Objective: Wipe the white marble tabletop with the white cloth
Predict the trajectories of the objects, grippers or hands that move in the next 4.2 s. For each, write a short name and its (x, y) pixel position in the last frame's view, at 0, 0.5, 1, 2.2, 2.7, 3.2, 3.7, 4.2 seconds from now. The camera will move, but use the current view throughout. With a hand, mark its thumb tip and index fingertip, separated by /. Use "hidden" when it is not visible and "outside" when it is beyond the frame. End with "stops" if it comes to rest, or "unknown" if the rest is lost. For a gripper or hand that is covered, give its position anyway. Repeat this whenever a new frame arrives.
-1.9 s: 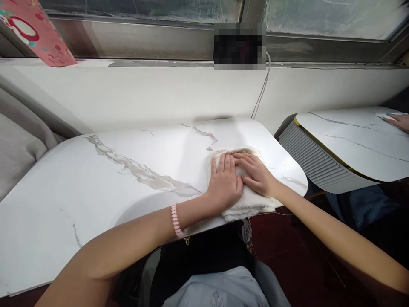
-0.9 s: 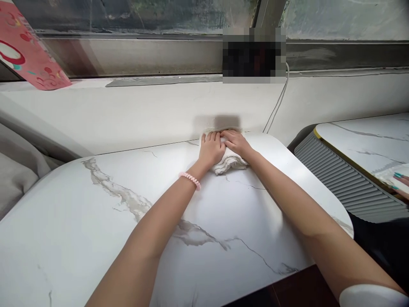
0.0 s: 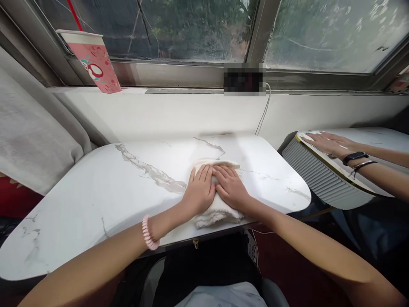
white cloth: (216, 193) (192, 194) (184, 155) (153, 223) (137, 200) (153, 154) (151, 165) (93, 231)
left hand: (213, 182)/(213, 168) (190, 183)/(190, 170) (182, 147)/(184, 140) (151, 208)/(155, 184) (133, 186)/(138, 168) (151, 145)/(156, 140) (149, 156)/(155, 148) (87, 218)/(100, 196)
right hand: (217, 183)/(208, 172) (191, 185)/(185, 175) (185, 147)/(180, 143) (151, 211)/(148, 193) (132, 190)/(132, 176) (150, 147)/(149, 142) (148, 158)/(148, 150) (80, 229)/(87, 204)

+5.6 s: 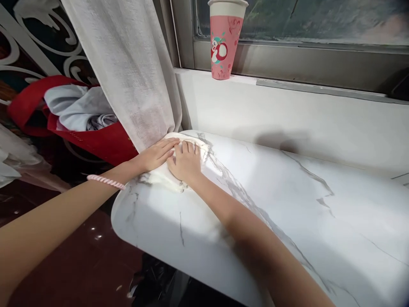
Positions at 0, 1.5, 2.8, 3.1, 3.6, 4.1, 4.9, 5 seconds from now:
white cloth: (174, 161) (211, 147) (215, 243) (221, 242) (219, 253) (236, 196) (261, 161) (264, 167)
left hand: (173, 152)/(181, 143) (212, 137)/(215, 132) (215, 232)/(219, 199) (226, 239)/(223, 202) (224, 245)/(225, 206) (250, 186)/(240, 166) (268, 161)/(266, 144) (271, 168)/(268, 149)
right hand: (171, 157)/(176, 145) (212, 141)/(211, 134) (191, 302)/(209, 201) (196, 297)/(213, 199) (202, 305)/(208, 203) (247, 179)/(238, 162) (264, 152)/(261, 145) (267, 159)/(263, 150)

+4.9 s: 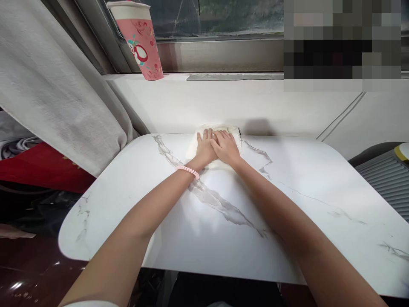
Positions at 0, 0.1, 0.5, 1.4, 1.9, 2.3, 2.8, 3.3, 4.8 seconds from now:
white cloth: (215, 148) (217, 153) (236, 197) (254, 159) (255, 151) (281, 193) (322, 239) (285, 166) (363, 209)
left hand: (220, 147)/(217, 132) (223, 152)/(219, 136) (248, 195)/(242, 169) (262, 159)/(258, 142) (264, 147)/(260, 134) (298, 193)/(289, 166) (347, 244)/(326, 201) (300, 163)/(291, 146) (383, 211)/(363, 182)
right hand: (212, 140)/(210, 134) (214, 145)/(212, 138) (235, 190)/(231, 172) (253, 149)/(249, 141) (256, 139)/(252, 134) (286, 182)/(277, 165) (331, 226)/(318, 195) (292, 153)/(282, 145) (372, 194)/(352, 178)

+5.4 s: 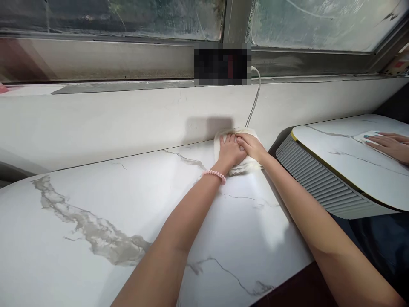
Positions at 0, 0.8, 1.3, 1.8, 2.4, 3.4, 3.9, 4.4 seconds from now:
white cloth: (238, 152) (253, 213) (217, 243) (190, 166) (189, 171) (129, 238) (136, 171) (129, 192)
left hand: (245, 145)/(241, 136) (263, 208)/(253, 182) (227, 237)/(220, 201) (194, 160)/(193, 148) (191, 167)/(189, 153) (135, 231)/(139, 202) (134, 167)/(141, 154) (130, 192)/(132, 171)
right hand: (238, 139)/(233, 136) (253, 203)/(244, 183) (213, 230)/(208, 204) (187, 153)/(184, 151) (186, 160)/(183, 154) (120, 225)/(120, 204) (127, 158)/(129, 156) (120, 186)/(122, 173)

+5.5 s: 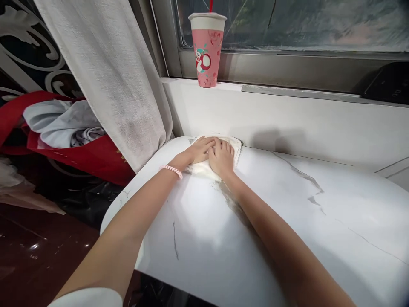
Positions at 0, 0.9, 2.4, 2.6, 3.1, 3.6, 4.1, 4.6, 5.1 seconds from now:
white cloth: (213, 158) (195, 177) (193, 151) (196, 159) (222, 233) (242, 167) (256, 163) (301, 222) (336, 277)
left hand: (215, 153)/(222, 143) (194, 176)/(204, 160) (193, 150)/(198, 139) (197, 161)/(202, 147) (221, 225)/(226, 198) (248, 166)/(246, 153) (264, 160)/(258, 148) (317, 225)/(305, 195) (359, 284)/(343, 235)
right hand: (212, 148)/(214, 139) (190, 172)/(195, 158) (192, 146)/(193, 136) (195, 157)/(196, 145) (222, 228)/(217, 201) (247, 163)/(240, 151) (263, 158)/(253, 148) (315, 222)/(298, 198) (358, 280)/(336, 238)

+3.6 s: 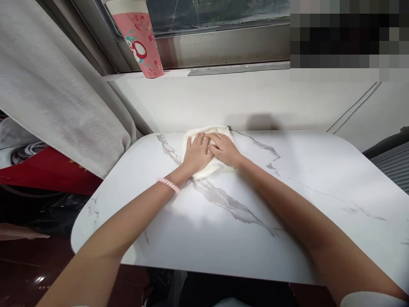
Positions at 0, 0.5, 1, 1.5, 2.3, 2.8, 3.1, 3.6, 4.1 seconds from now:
white cloth: (208, 152) (221, 145) (258, 188) (282, 224) (286, 146) (300, 170) (320, 212) (337, 204) (335, 155)
left hand: (212, 149)/(211, 138) (226, 141)/(222, 131) (269, 188)/(261, 164) (299, 225)/(289, 190) (295, 141)/(291, 130) (311, 169)/(304, 150) (341, 215)/(326, 182) (362, 207)/(341, 177) (356, 150)/(336, 139)
right hand: (210, 147)/(203, 138) (225, 140)/(216, 132) (267, 185)/(254, 169) (293, 221)/(280, 193) (292, 138)/(284, 128) (307, 166)/(296, 152) (335, 212)/(320, 184) (357, 200)/(338, 178) (351, 144)/(334, 137)

